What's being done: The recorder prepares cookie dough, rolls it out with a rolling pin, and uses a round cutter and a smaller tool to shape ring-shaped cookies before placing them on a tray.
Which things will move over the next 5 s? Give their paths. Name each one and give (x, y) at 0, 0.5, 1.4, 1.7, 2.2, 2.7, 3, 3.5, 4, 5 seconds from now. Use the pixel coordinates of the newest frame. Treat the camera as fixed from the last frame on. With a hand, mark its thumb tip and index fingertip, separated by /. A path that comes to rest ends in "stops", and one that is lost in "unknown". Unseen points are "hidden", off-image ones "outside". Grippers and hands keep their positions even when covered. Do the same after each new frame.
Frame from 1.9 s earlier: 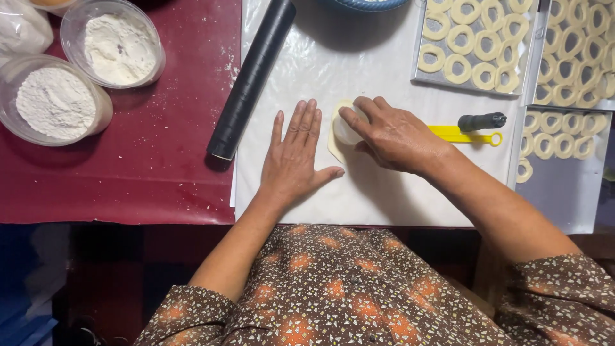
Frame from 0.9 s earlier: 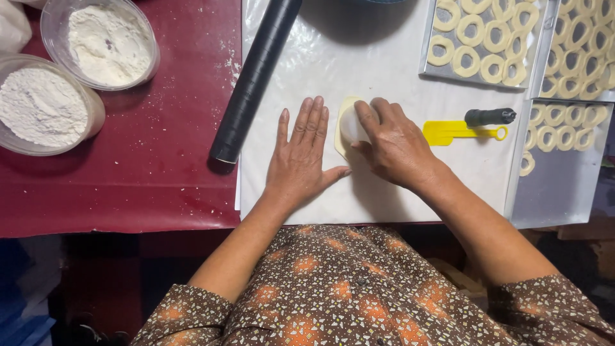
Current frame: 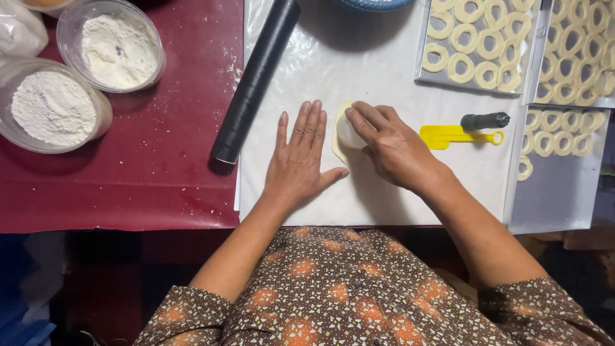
translucent white cup cutter: (354, 129) (352, 128) (352, 129) (385, 117) (437, 105) stops
small black cylindrical cutter: (484, 121) (484, 121) (484, 121) (484, 121) (484, 121) (483, 122) (474, 114) (369, 125) stops
right hand: (367, 153)/(350, 110) (368, 149)/(352, 107) (371, 150)/(343, 111) (394, 139)/(395, 92) (441, 119)/(470, 86) (487, 122)/(503, 105) (478, 120)/(495, 102) (369, 135)/(374, 113) (365, 136)/(369, 115) (371, 133)/(378, 105)

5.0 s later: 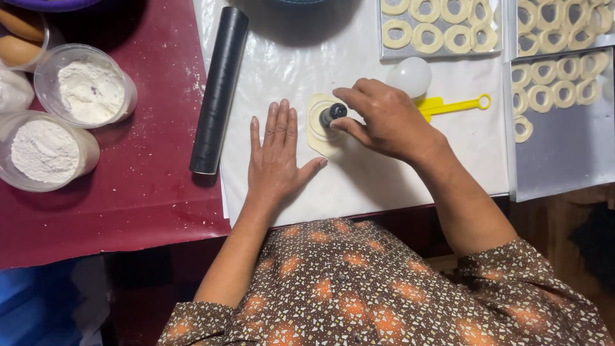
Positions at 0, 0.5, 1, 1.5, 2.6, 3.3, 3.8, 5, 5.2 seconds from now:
small black cylindrical cutter: (333, 114) (330, 116) (329, 118) (330, 117) (330, 118) (435, 133) (463, 136) (459, 140) (459, 140)
left hand: (326, 162)/(290, 108) (326, 163)/(290, 108) (325, 164)/(290, 109) (325, 162)/(292, 109) (324, 162)/(292, 109) (318, 152)/(294, 109) (315, 105)/(316, 97) (334, 184)/(336, 177) (325, 157)/(319, 144)
right hand: (336, 122)/(338, 93) (337, 126)/(335, 106) (336, 124)/(335, 107) (333, 123)/(335, 109) (340, 127)/(330, 110) (443, 143)/(444, 120) (464, 134)/(473, 113) (349, 183)/(352, 179) (357, 153)/(356, 139)

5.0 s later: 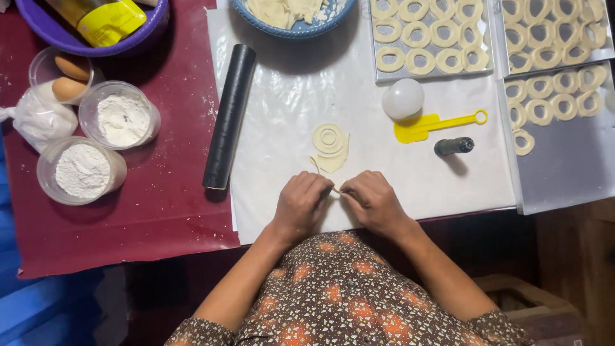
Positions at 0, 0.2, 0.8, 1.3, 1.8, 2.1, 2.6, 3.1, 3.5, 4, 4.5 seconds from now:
dough scrap lump: (329, 171) (327, 164) (326, 165) (326, 168) (329, 171) (329, 177) (300, 169) (300, 172) (300, 172) (292, 170) (285, 168)
left hand: (329, 194)/(330, 187) (321, 170)/(315, 157) (320, 171)/(316, 167) (323, 189)/(319, 161) (325, 178)/(324, 168) (323, 192)/(317, 183) (292, 179)/(299, 160) (293, 182)/(296, 160) (298, 176)/(296, 161) (294, 179)/(292, 157) (288, 172)/(296, 155)
right hand: (344, 193)/(346, 188) (350, 164)/(348, 151) (328, 180)/(330, 174) (333, 174)/(335, 165) (339, 182)/(333, 169) (342, 171)/(335, 166) (327, 141)/(329, 138) (329, 142)/(332, 140) (330, 147)/(332, 145) (299, 171)/(299, 163) (444, 128)/(442, 123)

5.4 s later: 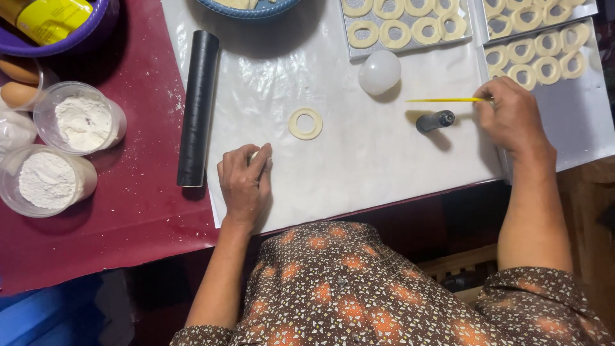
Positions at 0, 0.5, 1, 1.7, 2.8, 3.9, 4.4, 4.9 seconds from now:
yellow plastic spatula: (452, 100) (388, 150) (345, 182) (347, 184) (348, 184) (349, 120) (344, 123) (359, 153)
dough scrap lump: (256, 157) (266, 164) stops
left hand: (269, 160)/(270, 149) (279, 165)/(262, 145) (311, 157)/(321, 163) (310, 162)/(327, 169) (312, 169)/(320, 172) (341, 189)/(340, 160) (341, 189)/(340, 161) (339, 189)/(340, 166)
right hand: (479, 104)/(480, 102) (398, 166)/(397, 154) (339, 191)/(337, 193) (345, 193)/(343, 197) (348, 193)/(347, 194) (352, 128)/(350, 102) (347, 134)/(344, 108) (361, 161)/(360, 136)

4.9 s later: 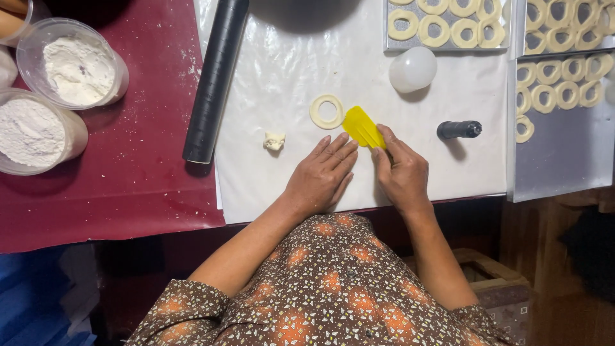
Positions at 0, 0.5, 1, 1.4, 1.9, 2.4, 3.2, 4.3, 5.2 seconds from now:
yellow plastic spatula: (375, 140) (372, 136) (393, 142) (394, 127) (381, 134) (390, 131) (352, 148) (390, 125) (356, 88)
left hand: (350, 174)/(355, 151) (343, 175)/(351, 158) (343, 178)/(348, 168) (343, 178)/(349, 163) (344, 183)/(344, 178) (344, 182)/(344, 178) (344, 183)/(342, 178) (346, 181)/(351, 156) (343, 177)/(346, 151)
right hand: (378, 149)/(381, 122) (373, 144)/(381, 120) (404, 152)/(400, 131) (402, 141)/(379, 124) (387, 144)/(364, 132) (401, 142)/(375, 129) (362, 160)/(346, 141) (390, 135)/(394, 104) (361, 96)/(353, 70)

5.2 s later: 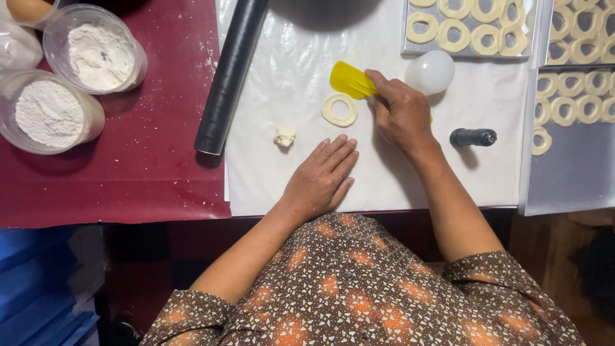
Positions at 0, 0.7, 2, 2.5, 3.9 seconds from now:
yellow plastic spatula: (369, 89) (384, 98) (335, 96) (406, 105) (396, 119)
right hand: (373, 98)/(367, 70) (386, 107)/(379, 80) (346, 99)/(325, 86) (411, 115)/(406, 90) (401, 124)/(388, 102)

